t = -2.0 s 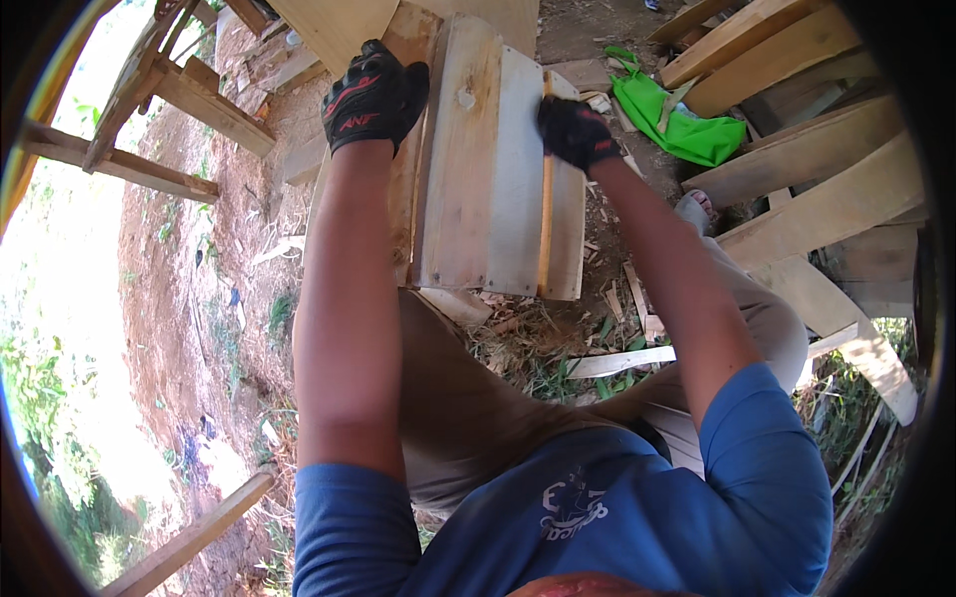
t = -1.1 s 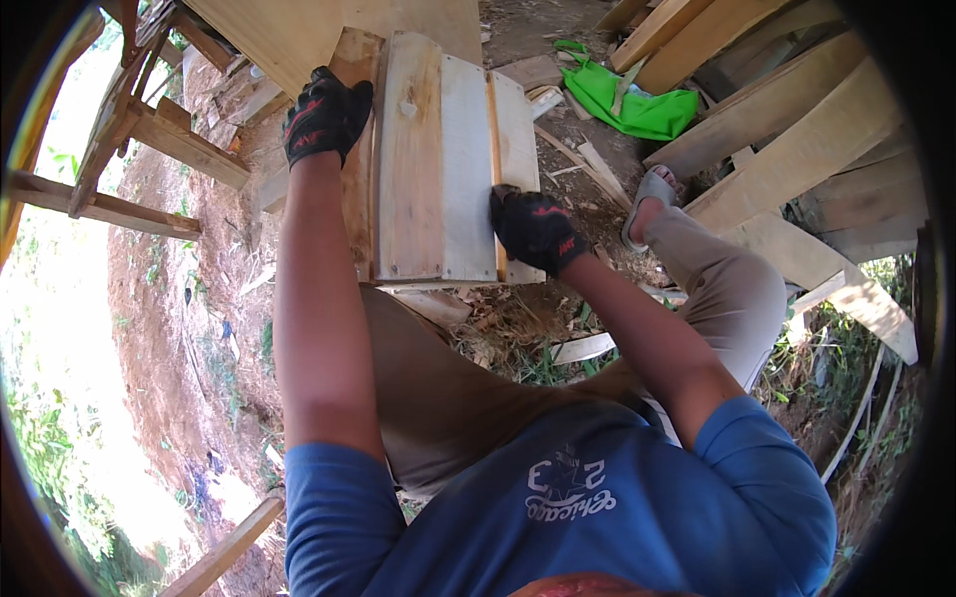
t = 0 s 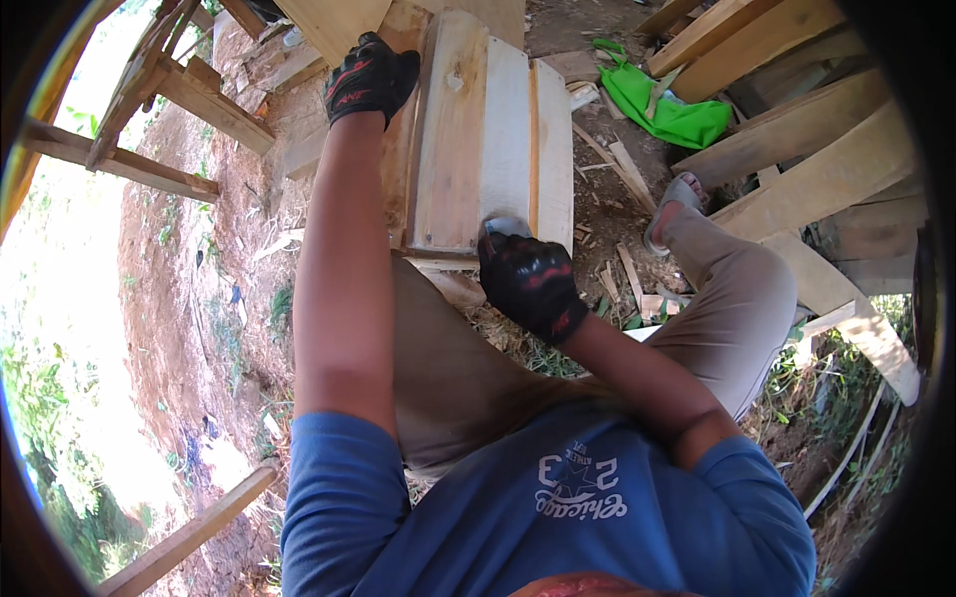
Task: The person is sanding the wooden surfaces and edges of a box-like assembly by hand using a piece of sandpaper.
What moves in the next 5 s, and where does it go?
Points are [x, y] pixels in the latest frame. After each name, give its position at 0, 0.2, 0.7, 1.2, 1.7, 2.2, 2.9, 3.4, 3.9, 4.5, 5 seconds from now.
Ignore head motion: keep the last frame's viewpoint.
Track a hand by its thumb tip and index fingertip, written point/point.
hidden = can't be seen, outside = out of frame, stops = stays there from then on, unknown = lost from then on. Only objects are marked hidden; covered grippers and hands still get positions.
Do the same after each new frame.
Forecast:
piece of sandpaper: [503, 227] [503, 229] [503, 233] [503, 238] [514, 237] [548, 258] [569, 247] [534, 229] [508, 225] [505, 223] [498, 238]
right hand: [496, 259]/[497, 252] [503, 298]/[505, 293] [540, 292]/[544, 288] [484, 261]/[483, 255] [501, 274]/[503, 271] [524, 298]/[522, 290] [553, 284]/[548, 277] [522, 277]/[512, 261] [495, 279]/[490, 268] [495, 280]/[490, 269] [500, 292]/[497, 280]

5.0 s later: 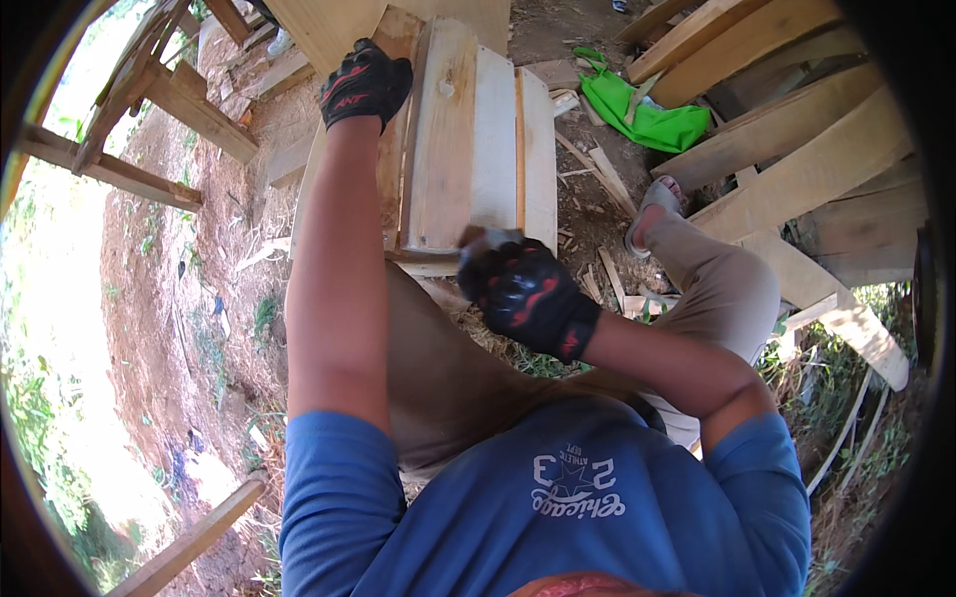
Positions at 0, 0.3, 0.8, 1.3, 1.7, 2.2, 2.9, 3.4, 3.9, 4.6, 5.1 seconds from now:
slatted wooden box: [462, 145] [469, 144] [468, 145] [470, 145] [476, 145] [475, 147] [476, 145] [479, 143] [475, 144] [470, 148] [430, 147]
piece of sandpaper: [488, 239] [535, 233] [511, 226] [565, 258] [564, 246] [568, 253] [550, 253] [571, 254] [544, 252] [540, 239] [537, 230]
left hand: [406, 59]/[370, 54] [416, 59]/[379, 53] [413, 60]/[377, 53] [412, 58]/[376, 51] [422, 58]/[386, 50] [420, 57]/[385, 52] [420, 57]/[383, 53] [423, 57]/[385, 53] [419, 58]/[380, 54] [407, 57]/[366, 48] [361, 60]/[324, 50]
right hand: [491, 292]/[487, 280] [518, 281]/[518, 273] [494, 273]/[492, 262] [571, 277]/[570, 269] [551, 287]/[547, 275] [546, 284]/[542, 276] [543, 286]/[537, 273] [548, 284]/[542, 272] [537, 287]/[531, 271] [589, 283]/[591, 280] [533, 241]/[527, 240]

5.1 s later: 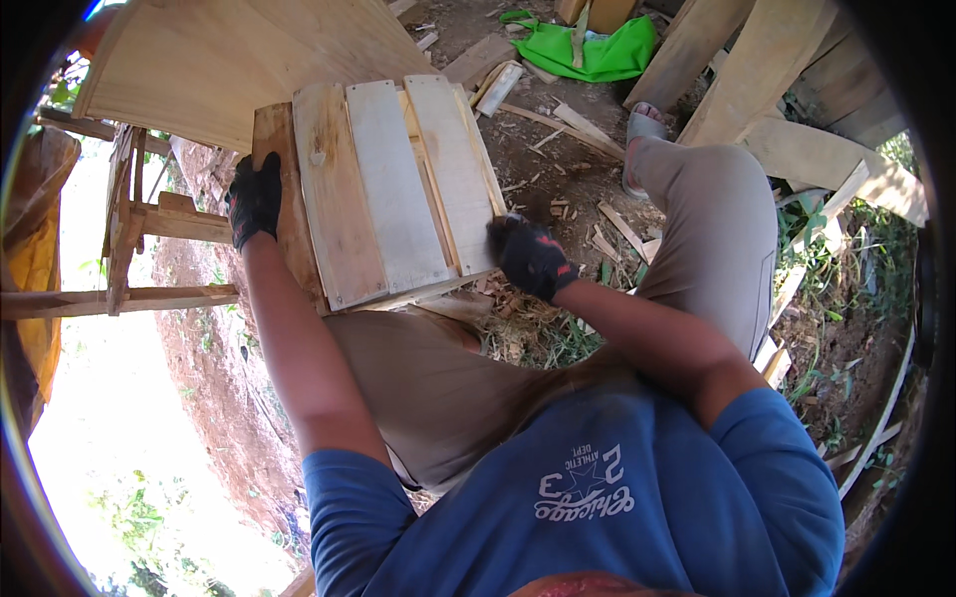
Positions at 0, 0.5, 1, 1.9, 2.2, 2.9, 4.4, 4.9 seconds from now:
piece of sandpaper: [499, 224] [461, 147] [444, 142] [413, 134] [411, 156] [406, 218] hidden [409, 189]
left hand: [276, 154]/[249, 158] [270, 161]/[247, 164] [269, 163]/[244, 166] [266, 168]/[247, 177] stops
right hand: [497, 237]/[495, 237] [456, 156]/[460, 165] [426, 82]/[433, 86] [406, 146]/[421, 147] [392, 85]/[405, 88] [408, 236]/[408, 225] [368, 92]/[383, 95] [411, 203]/[412, 193]

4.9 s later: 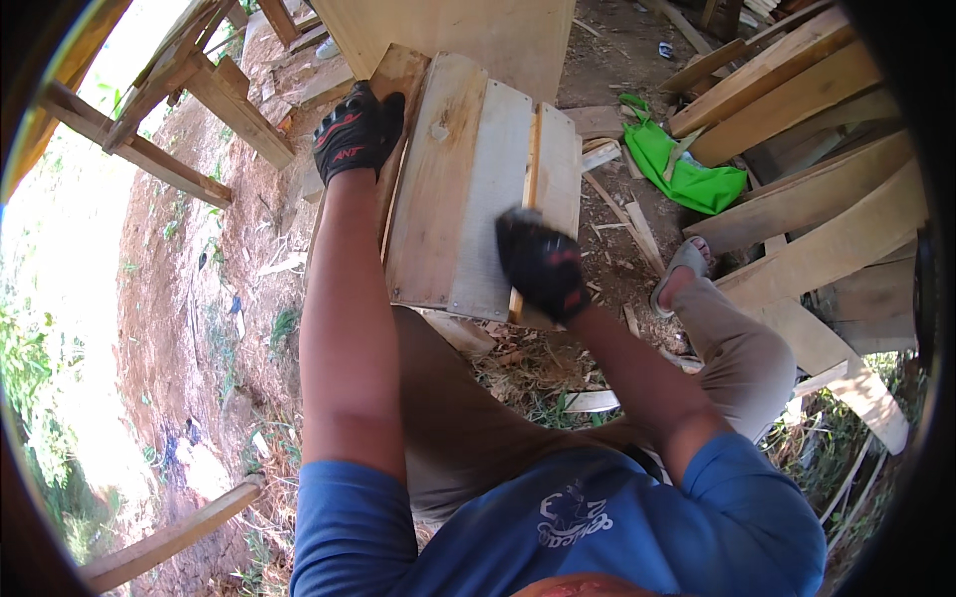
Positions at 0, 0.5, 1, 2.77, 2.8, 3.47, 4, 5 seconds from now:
piece of sandpaper: [521, 216] [531, 203] [542, 188] [681, 286] [681, 287] [622, 254] [561, 261] [563, 251]
right hand: [517, 231]/[521, 221] [527, 182]/[533, 188] [521, 220]/[524, 210] [717, 257]/[692, 243] [718, 257]/[693, 242] [615, 260]/[610, 261] [546, 291]/[551, 268] [551, 296]/[564, 260]

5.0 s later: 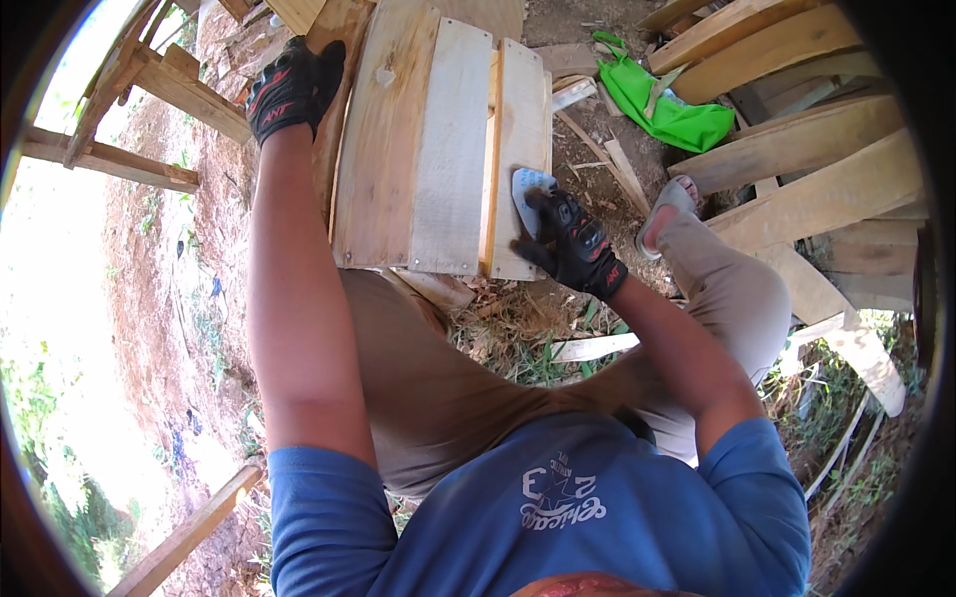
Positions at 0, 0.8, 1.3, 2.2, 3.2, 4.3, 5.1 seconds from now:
piece of sandpaper: [530, 193] [517, 182] [521, 170] [519, 224] [527, 203] [550, 120] hidden
left hand: [340, 47]/[302, 46] [338, 46]/[302, 48] [336, 47]/[302, 52] [344, 45]/[308, 54] [354, 40]/[316, 51] [353, 42]/[313, 55] [365, 38]/[325, 52]
right hand: [520, 242]/[532, 202] [503, 230]/[517, 195] [503, 209]/[507, 207] [501, 249]/[502, 251] [519, 215]/[522, 200] [523, 124]/[524, 137] [502, 84]/[513, 105]

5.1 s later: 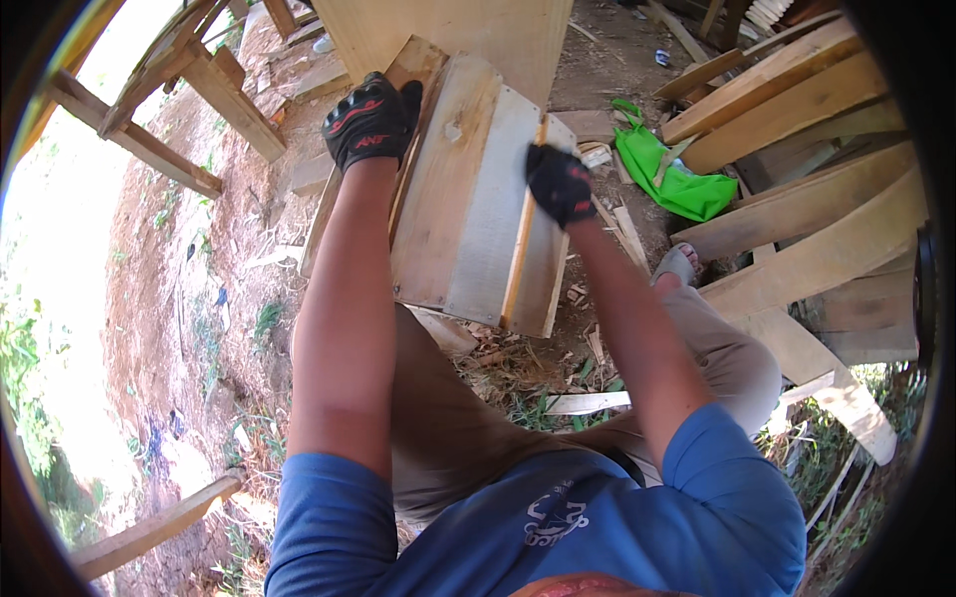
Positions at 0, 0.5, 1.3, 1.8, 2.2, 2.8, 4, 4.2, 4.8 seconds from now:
piece of sandpaper: hidden hidden [552, 180] [544, 232] [536, 282] hidden [576, 142] [569, 175] [541, 294]
right hand: [529, 148]/[536, 168] [545, 120]/[550, 133] [530, 193]/[537, 201] [546, 121]/[552, 134] [514, 301]/[514, 302] [542, 105]/[545, 121] [555, 136]/[555, 155] [554, 114]/[555, 129] [524, 305]/[528, 296]

